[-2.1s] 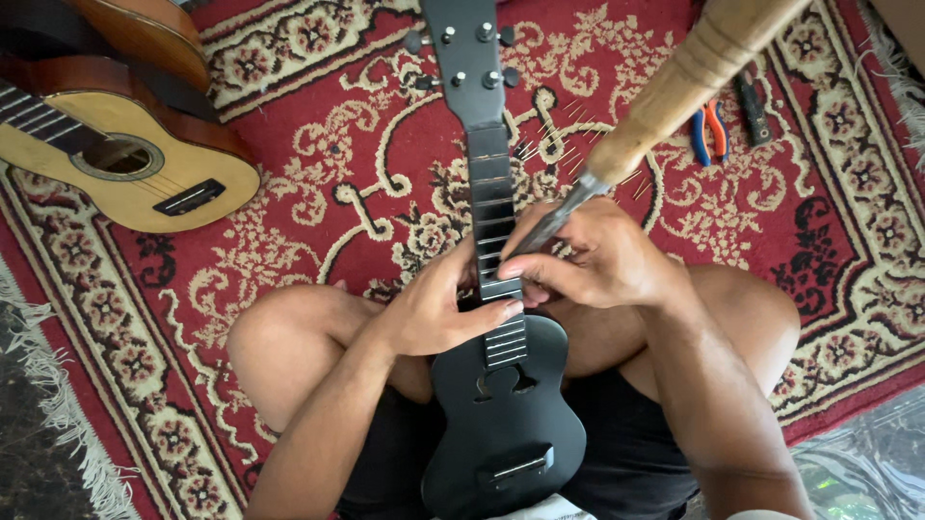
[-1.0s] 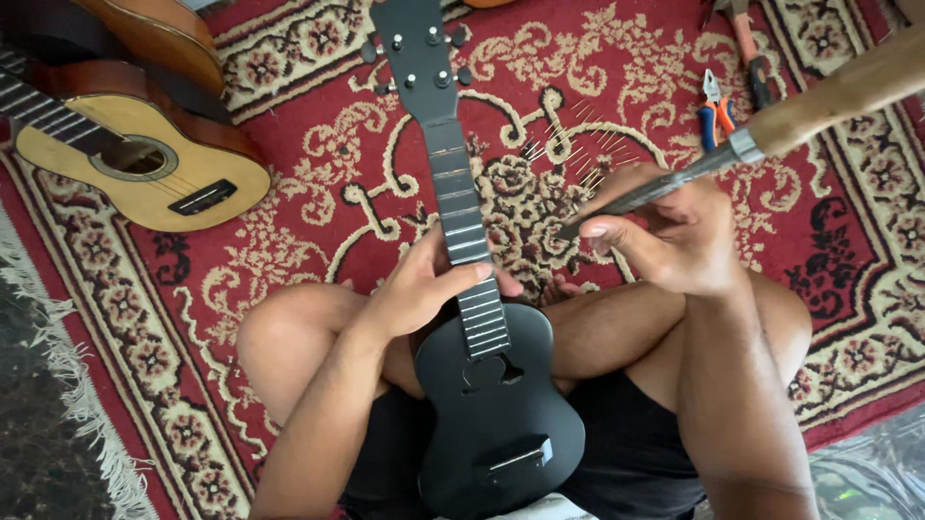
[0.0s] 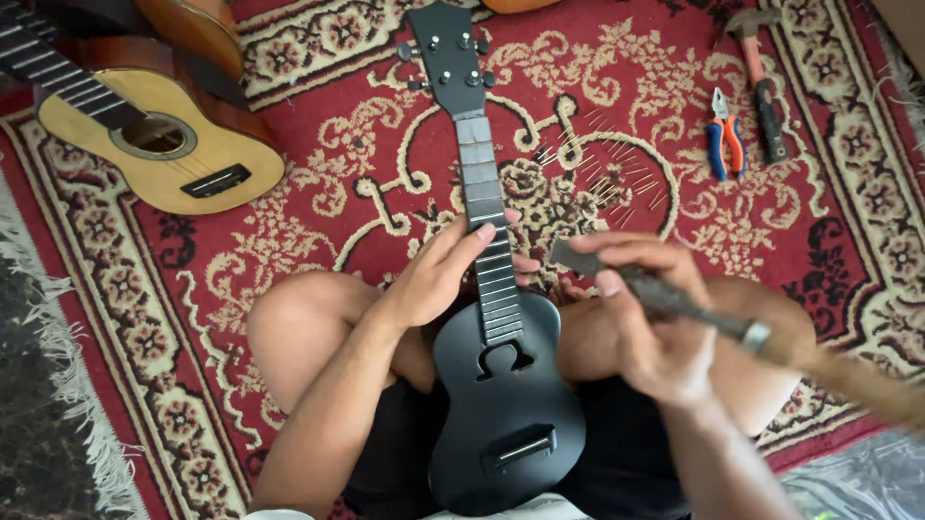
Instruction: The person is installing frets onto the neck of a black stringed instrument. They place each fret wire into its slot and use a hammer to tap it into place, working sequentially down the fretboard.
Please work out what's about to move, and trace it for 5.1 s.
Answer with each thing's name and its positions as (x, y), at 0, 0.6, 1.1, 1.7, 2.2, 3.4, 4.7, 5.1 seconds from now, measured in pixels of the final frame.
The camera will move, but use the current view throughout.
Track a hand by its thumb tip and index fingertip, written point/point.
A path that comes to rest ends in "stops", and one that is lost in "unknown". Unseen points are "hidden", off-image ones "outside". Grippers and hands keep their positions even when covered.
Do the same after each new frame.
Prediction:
wooden-handled chisel: (760, 339) (596, 448) (568, 432) (563, 427) (570, 425) (559, 425) (576, 423) (564, 432)
left hand: (489, 231)/(518, 216) (485, 236)/(533, 232) (489, 232)/(521, 209) (462, 233)/(493, 224) (465, 228)/(489, 256) (482, 219)/(511, 230) (475, 228)/(505, 210) (477, 230)/(503, 200)
right hand: (602, 282)/(606, 270) (517, 349)/(522, 324) (497, 328)/(501, 317) (501, 323)/(499, 311) (513, 324)/(509, 309) (491, 325)/(499, 315) (515, 321)/(514, 310) (498, 331)/(500, 318)

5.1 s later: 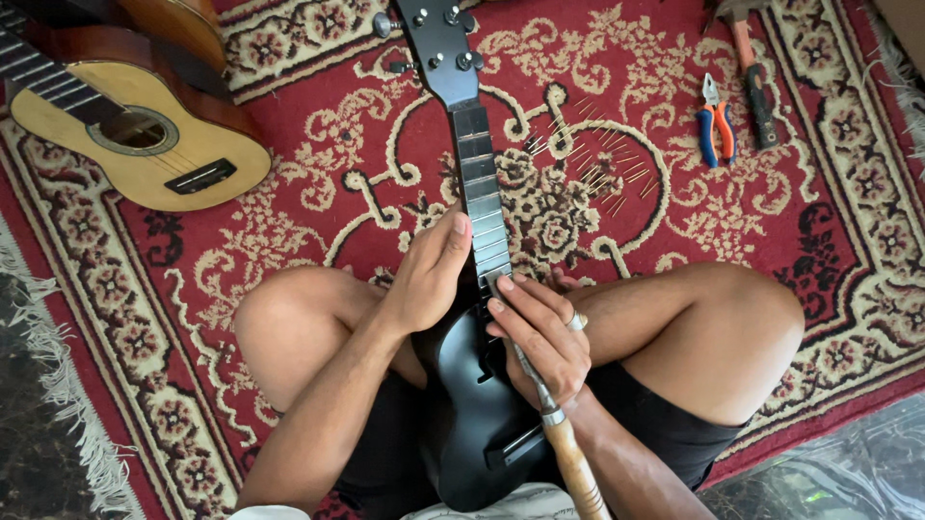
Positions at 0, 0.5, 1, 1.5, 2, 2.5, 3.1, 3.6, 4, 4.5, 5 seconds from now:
wooden-handled chisel: (554, 419) (566, 410) (556, 418) (553, 417) (542, 418) (558, 414) (601, 390) (552, 416) (549, 417) (567, 415) (577, 412)
left hand: (463, 218)/(490, 188) (461, 218)/(488, 190) (459, 219)/(481, 190) (469, 211)/(495, 180) (464, 209)/(494, 183) (468, 212)/(494, 187) (458, 223)/(484, 209) (462, 209)/(484, 184) (466, 211)/(486, 183) (463, 214)/(490, 199) (457, 216)/(485, 214)
right hand: (485, 319)/(488, 306) (500, 312)/(497, 301) (493, 314)/(490, 302) (486, 321)/(486, 310) (478, 325)/(476, 311) (492, 320)/(486, 306) (546, 288)/(542, 278) (479, 325)/(487, 307) (478, 316)/(484, 296) (493, 315)/(491, 293) (509, 308)/(507, 296)

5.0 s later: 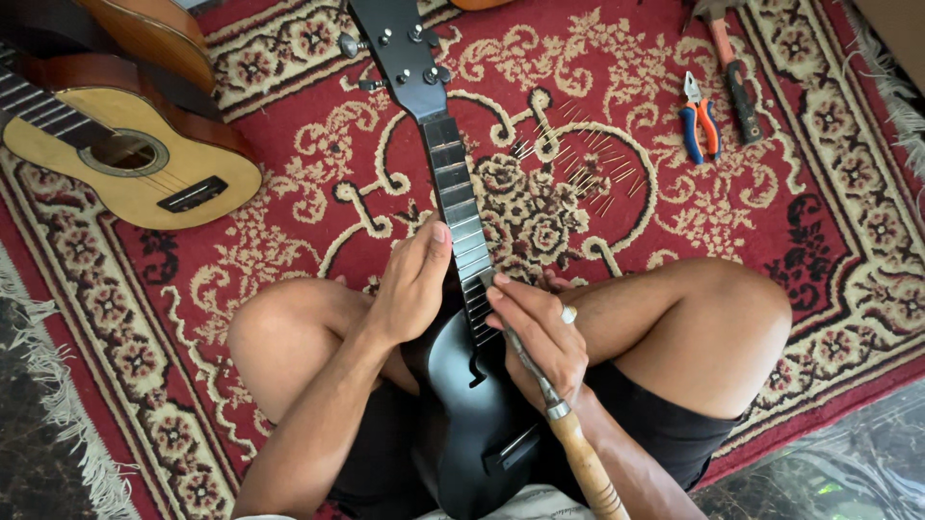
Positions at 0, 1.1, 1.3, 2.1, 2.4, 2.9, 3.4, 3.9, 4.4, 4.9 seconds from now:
black ukulele: (476, 309) (463, 309) (462, 307) (472, 307) (466, 298) (479, 298) (487, 302) (499, 284) (505, 290) (508, 291)
wooden-handled chisel: (559, 412) (530, 424) (539, 422) (638, 347) (630, 336) (640, 324) (765, 202) (657, 110) (589, 133) (569, 141)
left hand: (437, 224)/(466, 221) (437, 227)/(466, 198) (435, 227)/(465, 198) (414, 235)/(452, 234) (428, 225)/(451, 219) (482, 275)/(465, 194) (487, 271)/(499, 217) (495, 257)/(506, 197) (496, 265)/(492, 187) (502, 266)/(497, 185)
right hand: (490, 312)/(487, 300) (457, 329)/(460, 314) (462, 327)/(459, 308) (579, 256)/(577, 241) (581, 251)/(581, 231) (570, 248)/(581, 225) (579, 172)/(604, 137) (558, 191)/(557, 184) (523, 230)/(529, 217) (521, 234)/(515, 211)

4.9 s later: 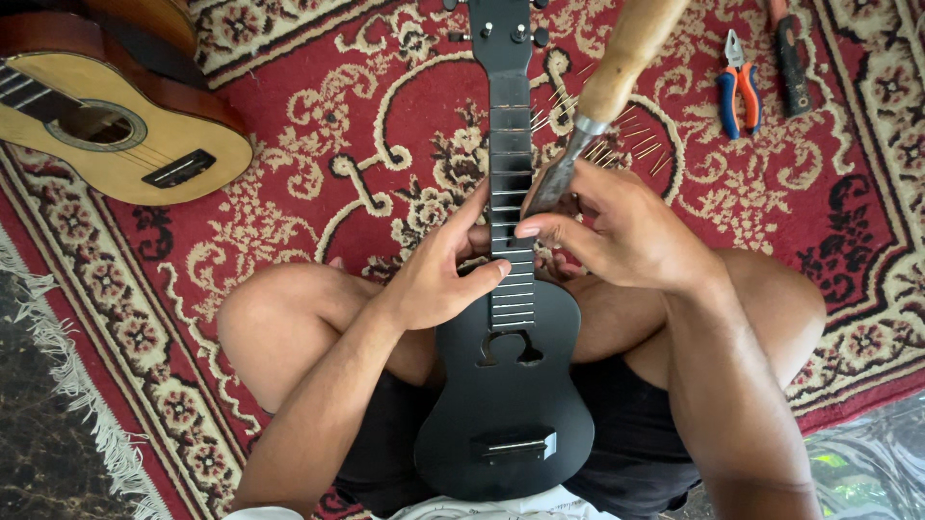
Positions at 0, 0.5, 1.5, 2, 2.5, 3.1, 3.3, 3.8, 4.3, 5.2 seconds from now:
wooden-handled chisel: (591, 123) (562, 121) (555, 137) (539, 139) (577, 144) (621, 153) (622, 151) (570, 155) (569, 163) (619, 138)
left hand: (508, 264)/(504, 170) (508, 264)/(493, 174) (512, 273)/(501, 179) (516, 273)/(510, 182) (520, 283)/(513, 179) stops
right hand: (530, 231)/(524, 204) (511, 235)/(505, 202) (501, 242)/(511, 218) (495, 250)/(500, 227) (512, 247)/(526, 241) (523, 253)/(526, 239) (526, 250)/(529, 236) (507, 245)/(516, 239) (514, 245)/(529, 242) (531, 247)/(542, 238)

